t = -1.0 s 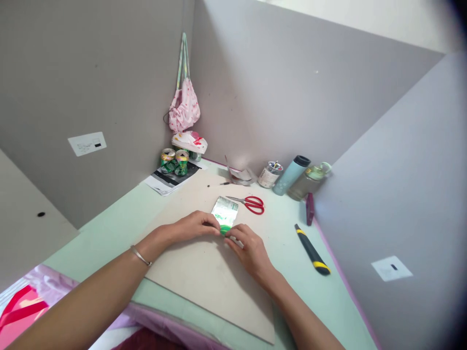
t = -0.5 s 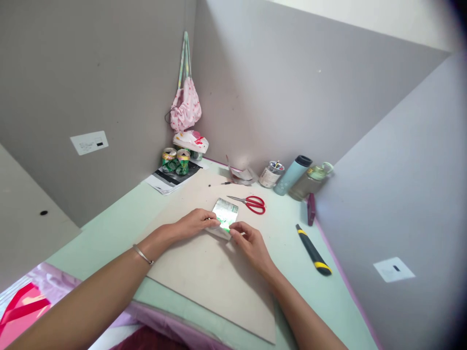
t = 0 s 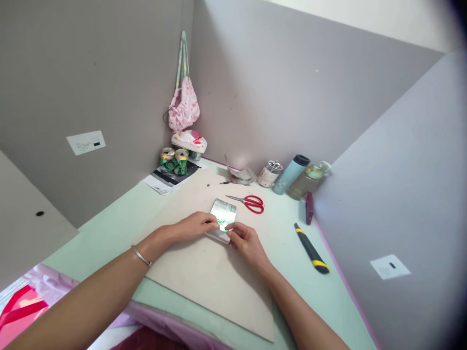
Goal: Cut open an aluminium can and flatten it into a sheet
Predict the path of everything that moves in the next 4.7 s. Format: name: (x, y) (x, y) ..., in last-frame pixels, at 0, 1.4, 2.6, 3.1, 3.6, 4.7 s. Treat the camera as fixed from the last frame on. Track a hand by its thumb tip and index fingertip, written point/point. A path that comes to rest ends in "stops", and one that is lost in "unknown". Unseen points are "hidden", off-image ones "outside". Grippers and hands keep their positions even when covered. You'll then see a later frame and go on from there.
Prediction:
green and silver aluminium can sheet: (222, 220) (221, 214) (228, 204) (228, 212) (219, 240) (236, 224)
left hand: (220, 230)/(221, 224) (223, 233)/(223, 230) (219, 216)/(215, 192) (211, 202)/(213, 199) (215, 217)/(217, 220) (225, 228)/(223, 214)
right hand: (229, 231)/(225, 233) (227, 236)/(223, 231) (244, 221)/(246, 222) (255, 214)/(256, 214) (235, 229)/(232, 233) (231, 224)/(229, 217)

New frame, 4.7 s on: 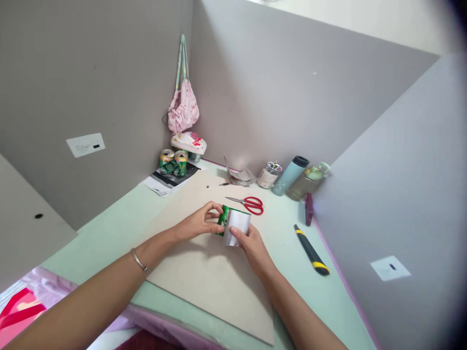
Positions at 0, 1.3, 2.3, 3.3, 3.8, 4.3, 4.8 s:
green and silver aluminium can sheet: (235, 226) (233, 226) (210, 227) (211, 230) (214, 232) (215, 232) (219, 231)
left hand: (224, 229)/(222, 215) (228, 225)/(227, 209) (210, 202)/(206, 193) (207, 255)/(208, 260) (203, 246)/(206, 245) (208, 259)/(215, 257) (209, 246)/(208, 249)
right hand: (230, 226)/(228, 218) (229, 227)/(234, 219) (225, 242)/(225, 251) (219, 254)/(218, 258) (213, 258)/(214, 261) (215, 259)/(211, 257) (219, 247)/(218, 251)

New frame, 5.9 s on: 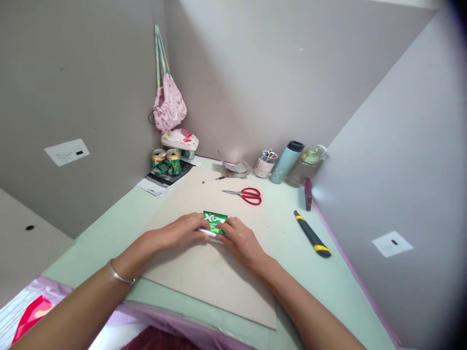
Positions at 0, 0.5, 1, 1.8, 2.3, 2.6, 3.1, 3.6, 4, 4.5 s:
green and silver aluminium can sheet: (214, 225) (226, 231) (214, 205) (219, 221) (226, 220) (226, 221) (221, 226) (225, 228) (227, 222) (226, 223)
left hand: (208, 235)/(209, 235) (213, 232)/(224, 227) (222, 205)/(219, 200) (224, 209)/(222, 209) (232, 223)/(232, 214) (232, 230)/(234, 220) (227, 240)/(232, 232) (234, 237)/(238, 231) (234, 218)/(238, 218) (227, 243)/(238, 231)
right hand: (217, 239)/(214, 234) (219, 231)/(216, 233) (242, 208)/(235, 210) (235, 214)/(237, 220) (228, 221)/(226, 219) (228, 223)/(227, 222) (226, 228)/(226, 211) (228, 225)/(222, 216) (230, 218)/(227, 213) (222, 235)/(218, 219)

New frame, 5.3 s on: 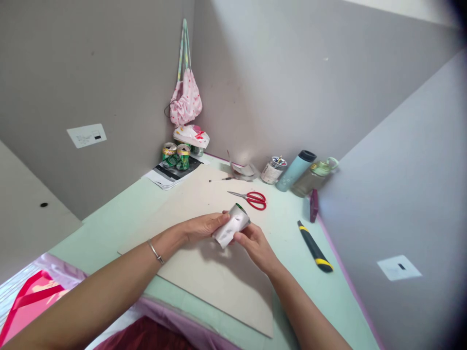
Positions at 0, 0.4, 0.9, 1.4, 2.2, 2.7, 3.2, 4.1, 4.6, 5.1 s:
green and silver aluminium can sheet: (231, 225) (235, 219) (227, 218) (225, 217) (224, 215) (226, 219) (226, 220) (226, 214) (226, 215) (224, 210)
left hand: (229, 212)/(234, 238) (242, 226)/(241, 224) (234, 208)/(240, 216) (229, 203)/(233, 206) (230, 202)/(233, 205) (231, 206)/(234, 208) (231, 205)/(234, 207) (227, 200)/(230, 202) (228, 202)/(230, 203) unknown
right hand: (234, 231)/(228, 231) (236, 222)/(231, 226) (230, 229)/(230, 211) (238, 226)/(233, 218) (235, 230)/(232, 223) (239, 236)/(229, 232) (237, 227)/(236, 228) (241, 224)/(238, 228) (242, 224)/(239, 233) (228, 225)/(223, 238)

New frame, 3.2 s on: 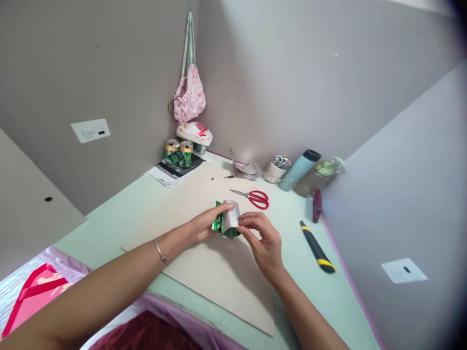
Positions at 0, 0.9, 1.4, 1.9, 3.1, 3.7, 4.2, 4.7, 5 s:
green and silver aluminium can sheet: (228, 219) (229, 212) (228, 214) (226, 208) (226, 208) (231, 214) stops
right hand: (240, 225)/(239, 227) (244, 222)/(240, 226) (245, 223)/(241, 232) (231, 223)/(225, 236) (243, 213)/(234, 220) (229, 228)/(231, 216) (232, 228)/(235, 211) (238, 224)/(239, 211) (238, 225)/(239, 210)

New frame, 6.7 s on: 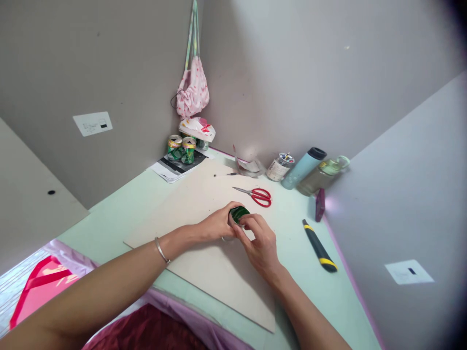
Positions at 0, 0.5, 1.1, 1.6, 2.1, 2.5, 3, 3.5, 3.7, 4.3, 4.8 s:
left hand: (241, 237)/(245, 211) (242, 235)/(245, 216) (243, 237)/(246, 213) (242, 236)/(246, 213) (241, 237)/(247, 213) (242, 238)/(248, 214) (243, 236)/(249, 219) (243, 235)/(249, 222) (242, 234)/(249, 222) (241, 237)/(248, 209) (244, 238)/(249, 209)
right hand: (238, 224)/(238, 227) (238, 224)/(236, 222) (236, 226)/(233, 220) (236, 225)/(233, 213) (235, 225)/(235, 211) (235, 225)/(236, 212) (237, 225)/(238, 217) (237, 225)/(238, 220) (236, 224)/(238, 219) (236, 225)/(238, 219) (237, 226)/(240, 225)

